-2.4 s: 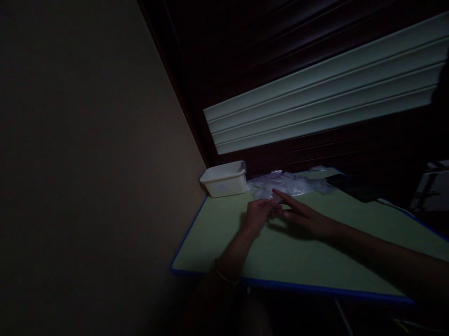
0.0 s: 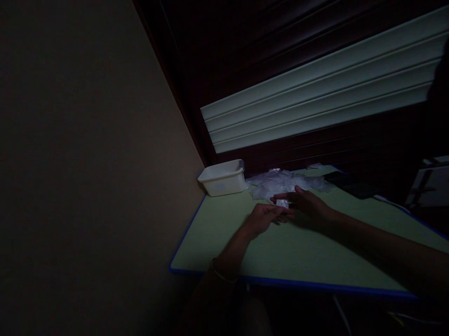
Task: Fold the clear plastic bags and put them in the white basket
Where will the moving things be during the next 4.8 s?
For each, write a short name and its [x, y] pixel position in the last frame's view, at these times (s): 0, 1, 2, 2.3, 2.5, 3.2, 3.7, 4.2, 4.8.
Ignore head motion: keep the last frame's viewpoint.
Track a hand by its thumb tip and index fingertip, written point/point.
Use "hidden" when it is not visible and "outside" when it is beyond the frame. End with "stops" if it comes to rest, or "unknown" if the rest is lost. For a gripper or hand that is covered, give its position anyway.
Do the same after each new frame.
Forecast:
small folded clear plastic bag: [282, 204] [282, 203] [282, 204] [286, 208] [289, 214] [293, 221] [291, 212] [288, 209] [284, 203]
left hand: [283, 207]/[293, 211] [285, 207]/[293, 212] [287, 208]/[294, 214] [289, 213]/[297, 217] [292, 217]/[302, 223] [291, 216]/[298, 221] [287, 212]/[293, 226] [289, 211]/[292, 219] [281, 205]/[281, 213]
right hand: [293, 185]/[274, 199] [292, 190]/[273, 195] [287, 196]/[274, 193] [283, 196]/[284, 203] [282, 202]/[292, 214] [283, 206]/[294, 220] [285, 198]/[293, 214] [286, 198]/[292, 211] [290, 192]/[298, 207]

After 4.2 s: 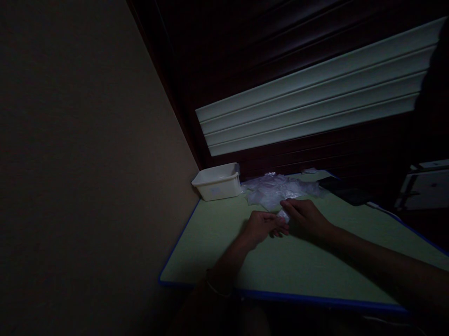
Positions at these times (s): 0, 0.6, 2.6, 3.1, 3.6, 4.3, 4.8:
small folded clear plastic bag: [283, 217] [280, 210] [226, 187] [226, 185] hidden hidden hidden
clear plastic bag with handles: hidden hidden [293, 193] [293, 193] [293, 193] [292, 193] [285, 181]
left hand: [285, 218]/[287, 226] [276, 212]/[276, 220] [228, 183]/[226, 183] [227, 183]/[224, 184] [239, 154]/[236, 166] [289, 194]/[286, 190] [279, 178]/[280, 182]

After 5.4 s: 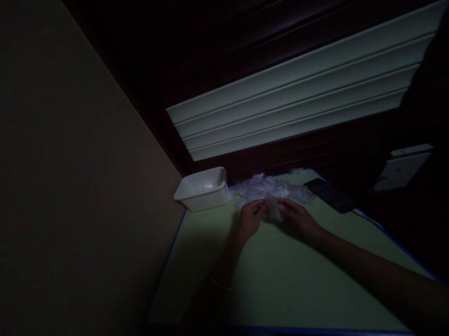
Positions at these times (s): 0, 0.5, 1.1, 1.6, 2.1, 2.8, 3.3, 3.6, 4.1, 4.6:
clear plastic bag with handles: [273, 209] [272, 205] [273, 206] [273, 213] [268, 222] [276, 236] [277, 246] [276, 252] stops
left hand: [268, 206]/[270, 202] [262, 206]/[261, 208] [257, 204]/[256, 207] [270, 215]/[276, 209] [259, 204]/[262, 208] [261, 208]/[263, 208] [258, 207]/[259, 209] [259, 211]/[257, 203] [246, 212]/[244, 203] [270, 249]/[267, 230]
right hand: [278, 206]/[273, 205] [281, 201]/[285, 206] [286, 198]/[291, 193] [283, 197]/[282, 196] [278, 206]/[276, 196] [277, 209]/[284, 216] [280, 209]/[279, 198] [281, 216]/[277, 209] [281, 220]/[275, 215] [285, 231]/[275, 219]

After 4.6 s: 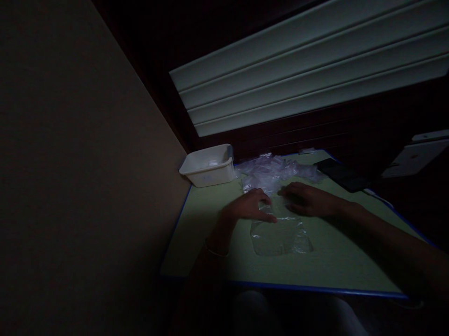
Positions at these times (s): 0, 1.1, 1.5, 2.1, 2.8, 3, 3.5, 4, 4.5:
left hand: [274, 221]/[271, 205] [272, 221]/[270, 213] [271, 219]/[269, 213] [265, 195]/[264, 195] [259, 189]/[258, 189] [258, 190]/[259, 184] [258, 190]/[259, 179] [268, 200]/[270, 193] [283, 216]/[285, 205]
right hand: [290, 207]/[280, 195] [290, 193]/[293, 198] [289, 193]/[293, 198] [289, 195]/[293, 199] [288, 200]/[291, 204] stops

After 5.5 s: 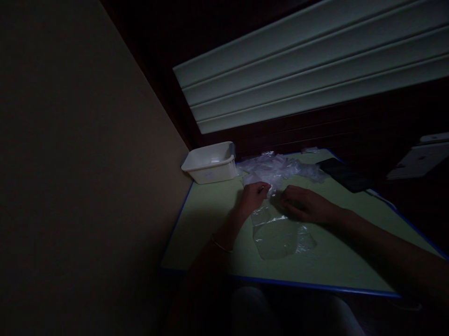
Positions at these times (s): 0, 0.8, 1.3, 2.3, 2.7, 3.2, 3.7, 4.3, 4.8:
left hand: [270, 186]/[271, 188] [253, 176]/[255, 174] [268, 213]/[276, 210] [265, 208]/[269, 209] [239, 205]/[245, 206] [271, 235]/[268, 221] [322, 287]/[298, 243] [325, 299]/[302, 246] [326, 299]/[301, 245]
right hand: [286, 207]/[281, 207] [282, 211]/[269, 202] [282, 217]/[273, 211] [281, 216]/[273, 211] [281, 217]/[274, 212] [281, 218]/[274, 212] [299, 243]/[281, 223] [302, 223]/[290, 199] [313, 194]/[306, 177]

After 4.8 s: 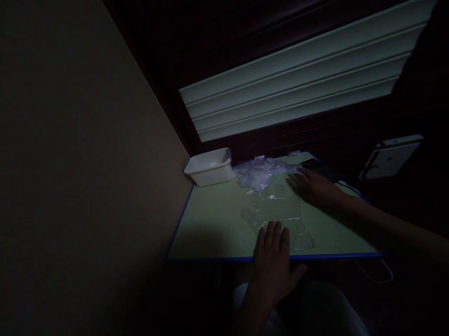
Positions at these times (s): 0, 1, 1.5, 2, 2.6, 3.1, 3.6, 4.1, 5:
right hand: [298, 189]/[292, 175] [299, 192]/[299, 195] [300, 194]/[299, 193] [297, 189]/[301, 192] [297, 183]/[297, 184] [299, 187]/[294, 184] [302, 184]/[293, 179] [301, 216]/[293, 208] [271, 216]/[259, 201]

